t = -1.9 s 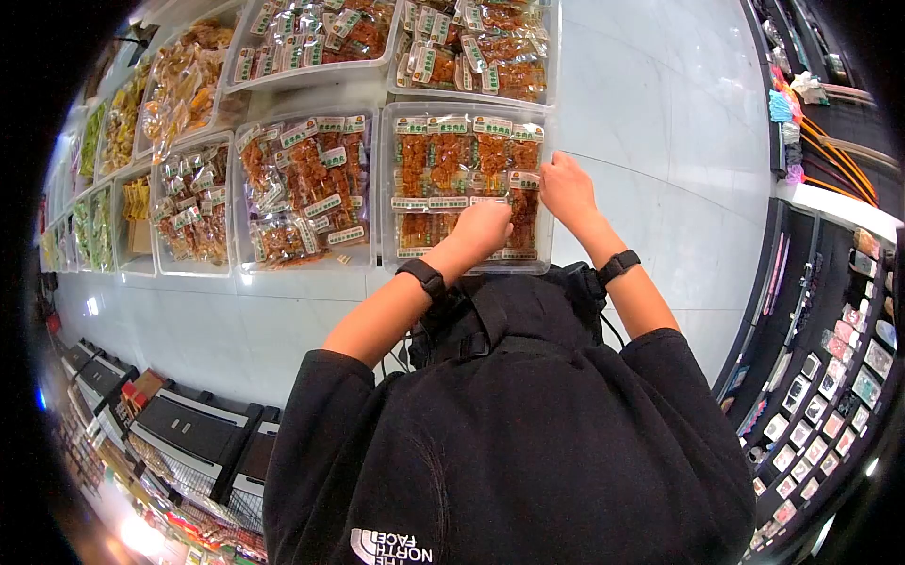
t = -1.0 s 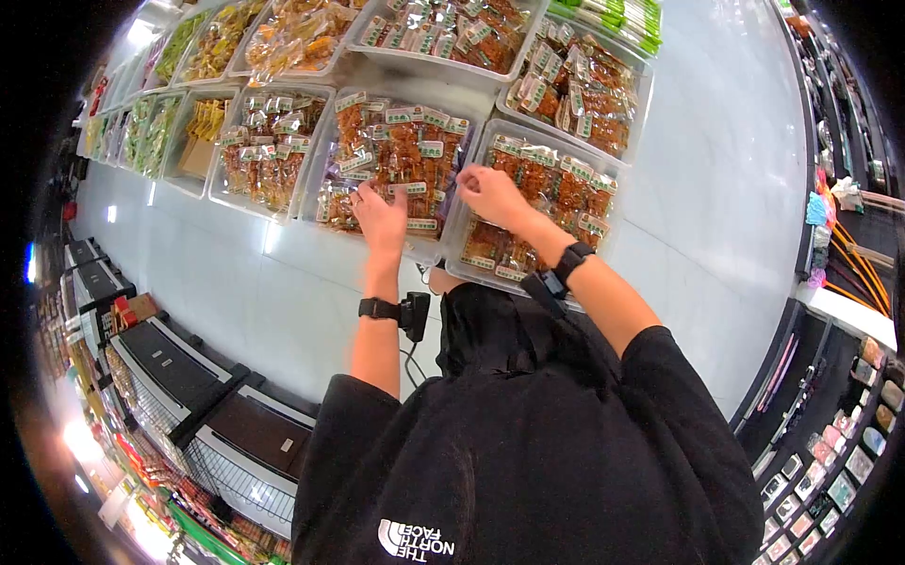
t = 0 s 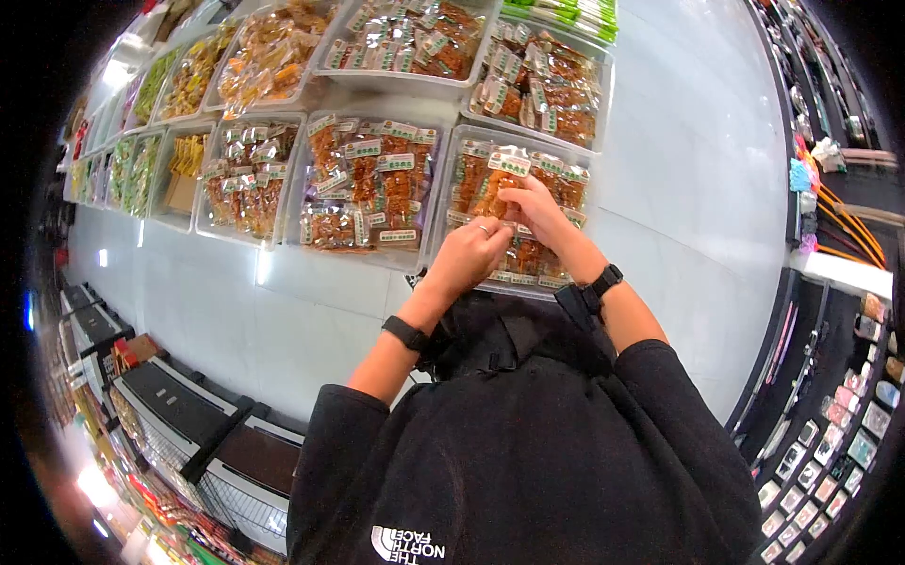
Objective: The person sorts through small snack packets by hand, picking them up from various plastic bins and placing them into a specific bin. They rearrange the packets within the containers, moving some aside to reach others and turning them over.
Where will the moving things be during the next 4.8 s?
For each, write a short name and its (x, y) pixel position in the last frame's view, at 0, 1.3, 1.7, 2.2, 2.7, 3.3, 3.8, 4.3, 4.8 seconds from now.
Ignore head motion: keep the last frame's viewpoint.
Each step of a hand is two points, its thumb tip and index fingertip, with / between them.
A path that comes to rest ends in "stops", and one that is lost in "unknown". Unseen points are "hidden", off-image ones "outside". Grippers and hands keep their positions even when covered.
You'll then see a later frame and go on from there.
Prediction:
clear packet of orange skewered snack: (499, 191) (524, 240) stops
clear packet of orange skewered snack: (365, 179) (365, 179) (365, 179) (365, 179) (356, 178) (385, 135) (497, 228) (494, 233) (492, 238)
left hand: (501, 246)/(506, 229) (511, 253)/(499, 247) (505, 247)/(490, 244) (365, 191)/(339, 189) (370, 194)/(339, 188) (397, 156)/(381, 155) (486, 239)/(472, 220) (474, 252)/(473, 236) (469, 244)/(462, 234)
right hand: (503, 190)/(501, 179) (567, 207)/(563, 198) (566, 202)/(564, 195) (440, 195)/(437, 187) (379, 197)/(383, 188) (493, 143)/(487, 134) (505, 188)/(504, 182) (499, 189)/(494, 184) (509, 174)/(509, 168)

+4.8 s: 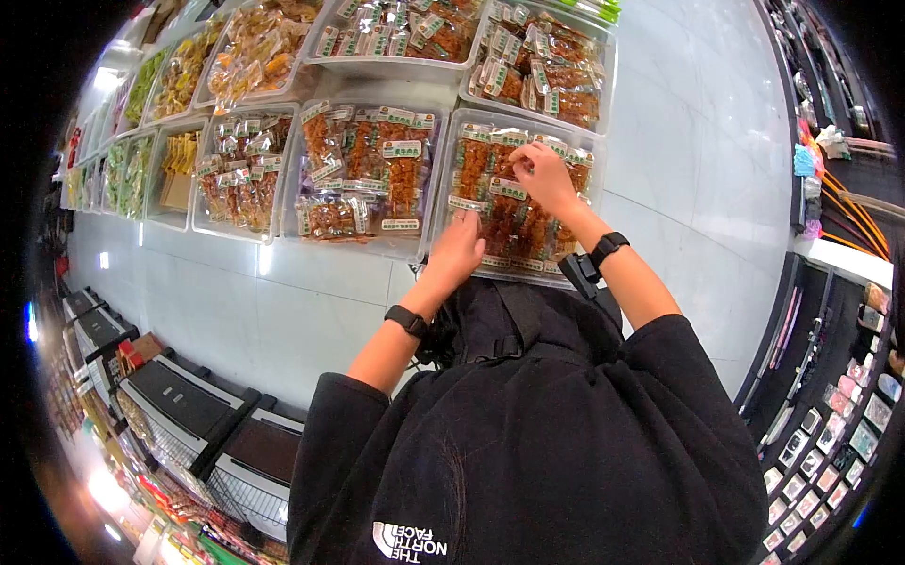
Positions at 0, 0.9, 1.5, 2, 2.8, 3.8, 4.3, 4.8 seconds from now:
clear packet of orange skewered snack: (402, 185) (406, 185) (448, 179) (474, 213) (469, 215) stops
left hand: (478, 233)/(471, 223) (398, 189)/(373, 185) (436, 181)/(428, 184) (452, 216)/(442, 201) (454, 223)/(453, 203) (448, 216)/(451, 204) (448, 213)/(450, 205) (353, 227)/(356, 214)
right hand: (519, 162)/(519, 155) (431, 193)/(428, 162) (490, 145)/(492, 127) (498, 176)/(502, 176) (489, 175)/(494, 170) (498, 173)/(493, 168) (499, 178)/(490, 168) (485, 175)/(477, 158)

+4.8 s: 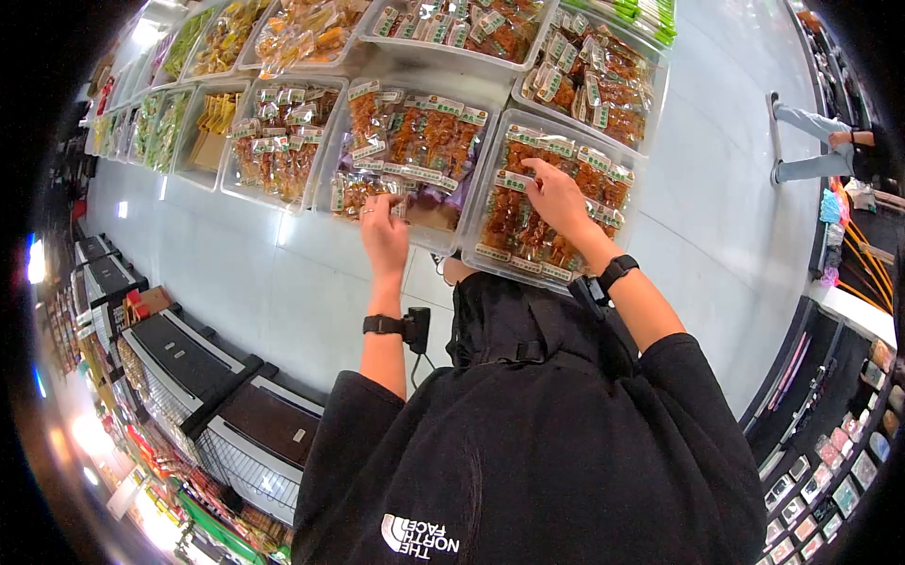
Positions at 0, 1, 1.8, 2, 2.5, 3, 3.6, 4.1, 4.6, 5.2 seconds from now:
clear packet of orange skewered snack: (366, 198) (463, 183) (520, 226) (525, 215) (520, 170) (516, 168) stops
clear packet of orange skewered snack: (437, 140) (437, 140) (437, 140) (437, 140) (437, 140) (437, 140) (437, 140) (437, 140) (452, 157) (556, 182)
left hand: (389, 210)/(393, 197) (413, 177)/(418, 170) (501, 215)/(496, 177) (513, 191)/(502, 168) (506, 189)/(491, 171) (499, 195)/(490, 175) (507, 210)/(514, 193) (419, 165)/(402, 157) (433, 176)/(442, 170) (532, 207)/(528, 199)
right hand: (528, 178)/(523, 160) (521, 195)/(517, 185) (553, 212)/(560, 186) (538, 215)/(536, 201) (540, 159)/(542, 160) (537, 157)/(544, 161) (521, 160)/(527, 157) (465, 173)/(465, 158) (478, 158)/(479, 151) (568, 166)/(577, 165)

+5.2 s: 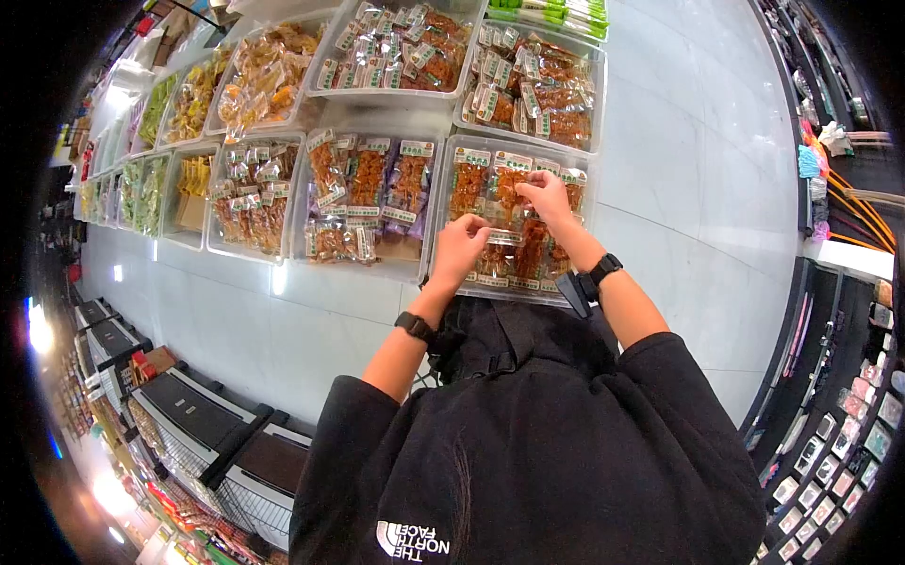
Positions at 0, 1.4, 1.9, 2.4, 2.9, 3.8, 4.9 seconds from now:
clear packet of orange skewered snack: (409, 181) (409, 181) (407, 179) (406, 177) (411, 203) (544, 195) (540, 190)
left hand: (487, 225)/(482, 219) (370, 212)/(359, 208) (385, 210)/(372, 210) (396, 207)/(380, 207) (397, 211)/(392, 198) (525, 225)/(514, 229) (400, 197)/(394, 200)
right hand: (515, 179)/(525, 176) (472, 183)/(473, 182) (413, 229)/(412, 209) (422, 230)/(416, 216) (433, 189)/(429, 196) (550, 179)/(564, 166) (544, 186)/(552, 173)

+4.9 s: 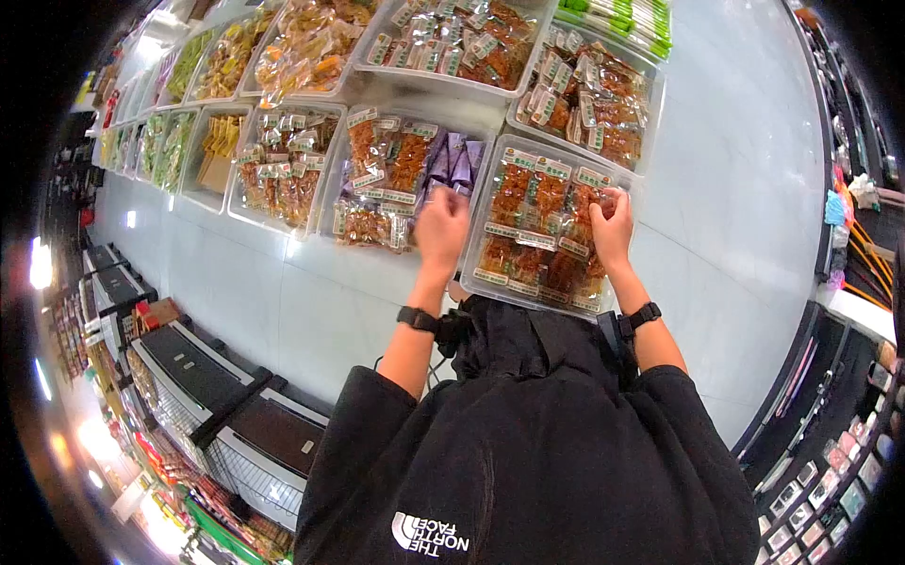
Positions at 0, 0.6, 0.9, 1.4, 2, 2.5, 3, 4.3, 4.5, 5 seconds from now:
clear packet of orange skewered snack: (409, 161) (411, 159) (423, 160) (557, 202) (621, 218) stops
left hand: (447, 190)/(440, 192) (417, 194)/(403, 187) (428, 194)/(424, 193) (554, 263)/(562, 256) (610, 265)/(610, 262) (609, 263)/(617, 261) (578, 188)/(573, 174) (576, 188)/(567, 188) (577, 183)/(567, 183) (571, 181)/(562, 182)
right hand: (592, 203)/(601, 191) (473, 214)/(473, 206) (461, 183)/(453, 194) (563, 196)/(561, 186) (630, 200)/(641, 188) (632, 202)/(639, 185) (604, 205)/(616, 184) (600, 209)/(607, 188) stops

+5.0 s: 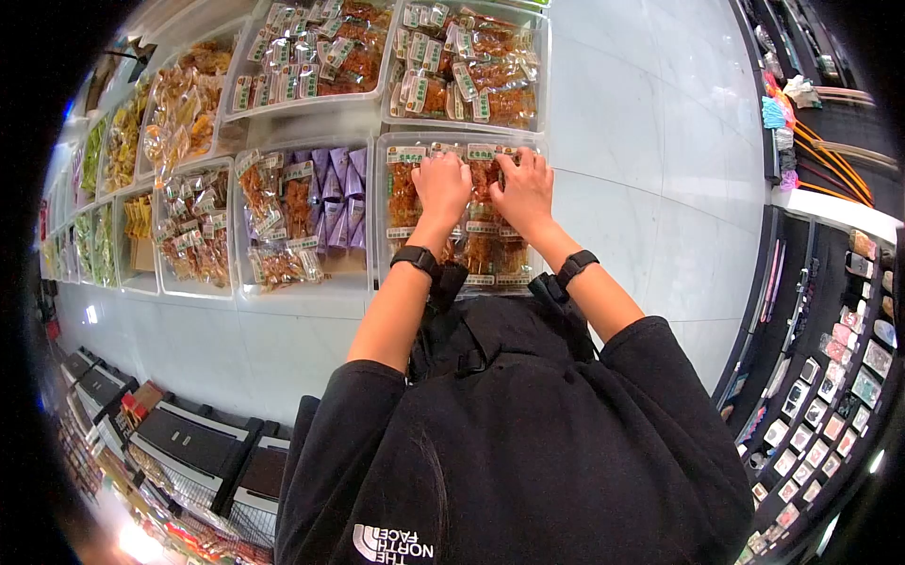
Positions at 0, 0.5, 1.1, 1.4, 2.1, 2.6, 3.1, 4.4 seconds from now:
clear packet of orange skewered snack: (284, 266) (284, 266) (284, 266) (284, 266) (284, 266) (284, 266) (284, 266) (410, 244)
left hand: (461, 160)/(453, 163) (453, 188)/(453, 173) (454, 234)/(457, 195) (455, 235)/(452, 198) (392, 223)/(378, 198) (319, 256)/(286, 256) (305, 265)/(296, 266) (398, 297)/(402, 288)
right hand: (497, 180)/(502, 155) (502, 203)/(499, 170) (498, 237)/(491, 187) (498, 235)/(494, 186) (492, 232)/(490, 185) (394, 252)/(377, 231) (406, 262)/(399, 252) (428, 221)/(432, 197)

